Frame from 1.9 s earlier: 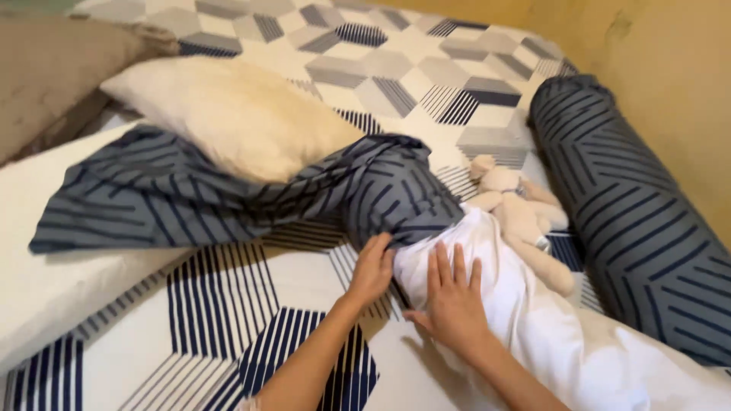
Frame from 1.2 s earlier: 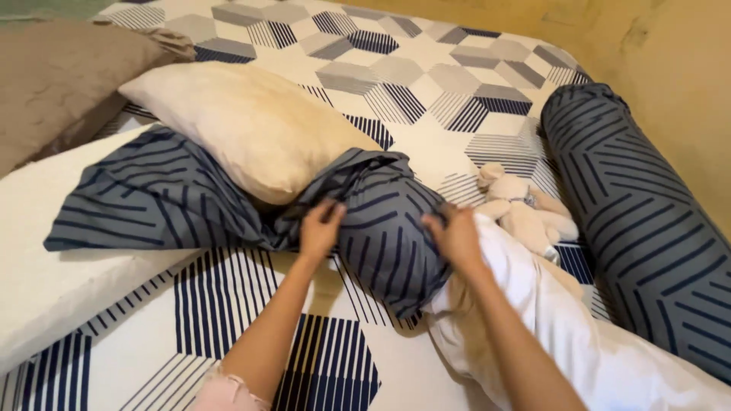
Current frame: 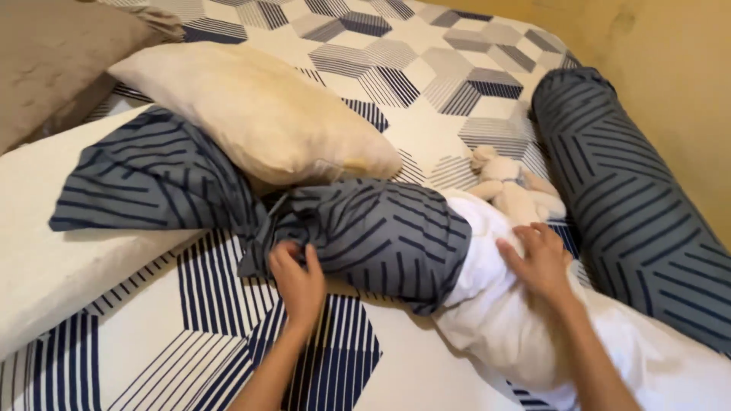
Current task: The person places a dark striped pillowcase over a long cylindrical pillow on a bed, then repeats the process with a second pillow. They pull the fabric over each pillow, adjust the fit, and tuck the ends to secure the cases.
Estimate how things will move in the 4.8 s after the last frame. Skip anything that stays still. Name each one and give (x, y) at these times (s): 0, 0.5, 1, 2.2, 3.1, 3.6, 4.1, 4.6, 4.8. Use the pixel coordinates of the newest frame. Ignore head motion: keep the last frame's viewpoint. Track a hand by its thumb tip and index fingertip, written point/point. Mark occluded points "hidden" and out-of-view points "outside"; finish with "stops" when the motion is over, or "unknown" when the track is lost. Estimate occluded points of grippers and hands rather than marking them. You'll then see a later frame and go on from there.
dark striped pillowcase: (314, 223) (314, 183) (344, 213) (339, 210) (380, 167) (367, 209) (371, 186) (377, 199) (376, 209)
white cylindrical bolster pillow: (537, 320) (541, 339) (544, 337) (556, 337) (530, 339) (529, 348) (505, 343) (535, 356) (502, 351)
left hand: (326, 258)/(306, 248) (417, 190)/(405, 175) (440, 237)/(430, 208) (449, 299)/(447, 301) (456, 210)/(447, 199) (420, 302)/(415, 311) (470, 217)/(470, 198) (477, 280)/(470, 281) (392, 191)/(378, 192)
right hand: (495, 245)/(509, 229) (495, 282)/(496, 277) (451, 310)/(487, 264) (431, 291)/(439, 266) (475, 247)/(484, 221) (417, 254)/(428, 234) (470, 237)/(472, 237) (402, 304)/(393, 284) (464, 261)/(452, 245)

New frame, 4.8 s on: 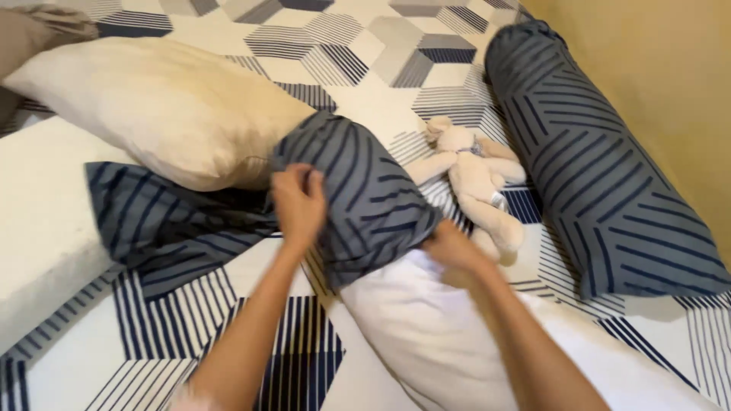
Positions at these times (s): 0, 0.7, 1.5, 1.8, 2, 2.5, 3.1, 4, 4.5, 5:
dark striped pillowcase: (320, 200) outside (313, 226) (335, 232) (331, 235) (302, 256) (309, 289) (317, 291) (297, 339) (311, 323)
white cylindrical bolster pillow: (468, 331) (541, 97) (367, 120) (382, 138) stops
left hand: (331, 179)/(318, 182) (368, 69)/(355, 76) (213, 251)/(217, 258) (216, 228)/(185, 219) (230, 227)/(227, 233) (251, 237)/(246, 220) (297, 314)/(302, 311) (240, 305)/(269, 295) (252, 360)/(274, 334) (254, 316)/(269, 304)
right hand: (419, 244)/(406, 227) outside (378, 168)/(383, 154) (264, 231)/(261, 218) (247, 243)/(252, 226) (276, 228)/(262, 237) (321, 313)/(311, 316) (391, 331)/(378, 313) outside/(344, 382) (329, 375)/(323, 341)

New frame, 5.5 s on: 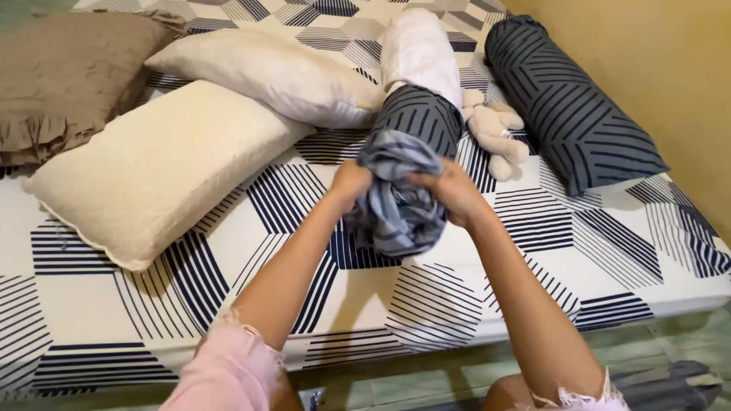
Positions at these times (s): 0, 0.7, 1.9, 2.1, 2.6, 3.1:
left hand: (374, 174)/(375, 171) (384, 182)/(384, 175) (372, 208)/(370, 198) (396, 226)/(388, 211) (388, 193)/(393, 186) (388, 206)/(376, 200)
right hand: (417, 183)/(411, 170) (418, 194)/(419, 193) (406, 234)/(414, 213) (434, 195)/(427, 193) (419, 207)/(418, 203) (436, 190)/(436, 180)

